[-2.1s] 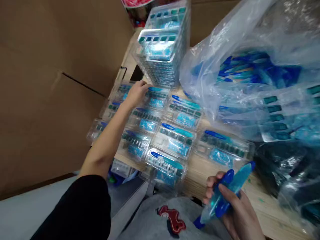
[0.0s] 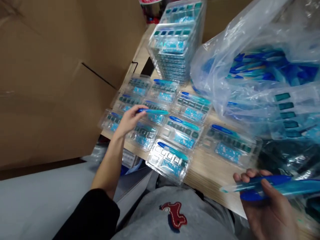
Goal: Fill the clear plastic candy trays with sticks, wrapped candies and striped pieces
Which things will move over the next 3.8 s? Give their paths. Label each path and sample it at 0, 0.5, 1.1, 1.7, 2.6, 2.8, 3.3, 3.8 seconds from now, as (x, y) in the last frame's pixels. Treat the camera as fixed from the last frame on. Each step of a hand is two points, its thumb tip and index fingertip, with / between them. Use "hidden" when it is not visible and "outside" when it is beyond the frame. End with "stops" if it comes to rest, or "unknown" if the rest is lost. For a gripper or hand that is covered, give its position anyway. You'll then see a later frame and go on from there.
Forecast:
blue and teal candy stick: (153, 111) (156, 104) stops
blue and teal candy stick: (255, 184) (238, 183) (220, 177) (209, 181) (141, 127) (143, 127) stops
blue and teal candy stick: hidden hidden (264, 178) (235, 170) (204, 167) (201, 169) (121, 122) (116, 116)
bunch of blue and teal candy sticks: (282, 190) (263, 186) (254, 192) (240, 185) (212, 184) (212, 188) (215, 179) (212, 181)
left hand: (147, 113)/(149, 111) (147, 102)/(151, 100) (202, 180)/(209, 167) (215, 170)/(208, 160) (137, 123)/(134, 119) (165, 139)/(170, 132) (117, 114)/(113, 109) (112, 111)/(106, 108)
right hand: (258, 176)/(262, 174) (240, 175)/(243, 172) (224, 176)/(225, 163) (215, 178)/(206, 162) (197, 181)/(184, 173) (193, 185)/(181, 187) (197, 175)/(193, 173) (196, 175)/(192, 167)

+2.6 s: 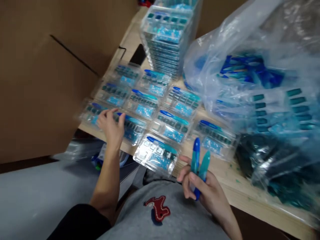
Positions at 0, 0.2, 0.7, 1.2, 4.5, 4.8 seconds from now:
blue and teal candy stick: (195, 159) (192, 161) (113, 113) (103, 106) stops
left hand: (126, 115)/(123, 111) (158, 132)/(163, 125) (103, 104)/(97, 98) (96, 101)/(88, 96) (239, 80)/(234, 76) (260, 70)/(255, 67)
right hand: (189, 171)/(176, 165) (186, 175)/(174, 178) (188, 166)/(183, 165) (188, 167)/(183, 160) unknown

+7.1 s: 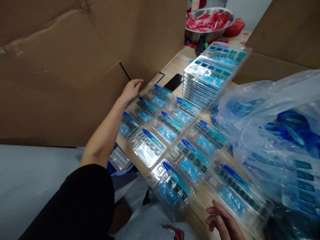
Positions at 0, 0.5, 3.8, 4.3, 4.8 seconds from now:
left hand: (141, 82)/(144, 81) (145, 108)/(146, 102) unknown

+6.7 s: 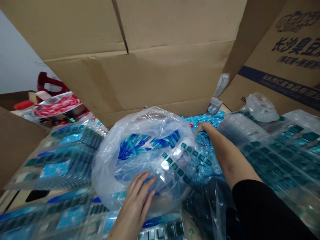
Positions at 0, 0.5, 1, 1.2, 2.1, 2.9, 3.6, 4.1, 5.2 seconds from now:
bunch of blue wrapped candies: hidden hidden hidden (205, 140) outside outside outside hidden outside
left hand: (147, 191)/(155, 178) (147, 199)/(156, 185) (141, 213)/(149, 196) (154, 230)/(157, 201) outside outside outside outside outside

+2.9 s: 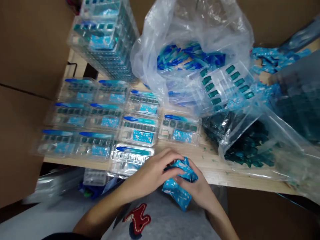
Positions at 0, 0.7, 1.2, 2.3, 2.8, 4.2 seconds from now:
bunch of blue wrapped candies: (179, 181) (191, 188) hidden (176, 177) (175, 183) (166, 172)
blue wrapped candy: hidden hidden hidden hidden (150, 168) (133, 161)
left hand: (180, 168)/(183, 161) (179, 133)/(179, 132) (181, 146)/(187, 144) (150, 136)/(152, 135) (138, 176)/(138, 178) (82, 151)/(80, 147)
right hand: (173, 175)/(174, 163) (186, 179)/(186, 166) unknown

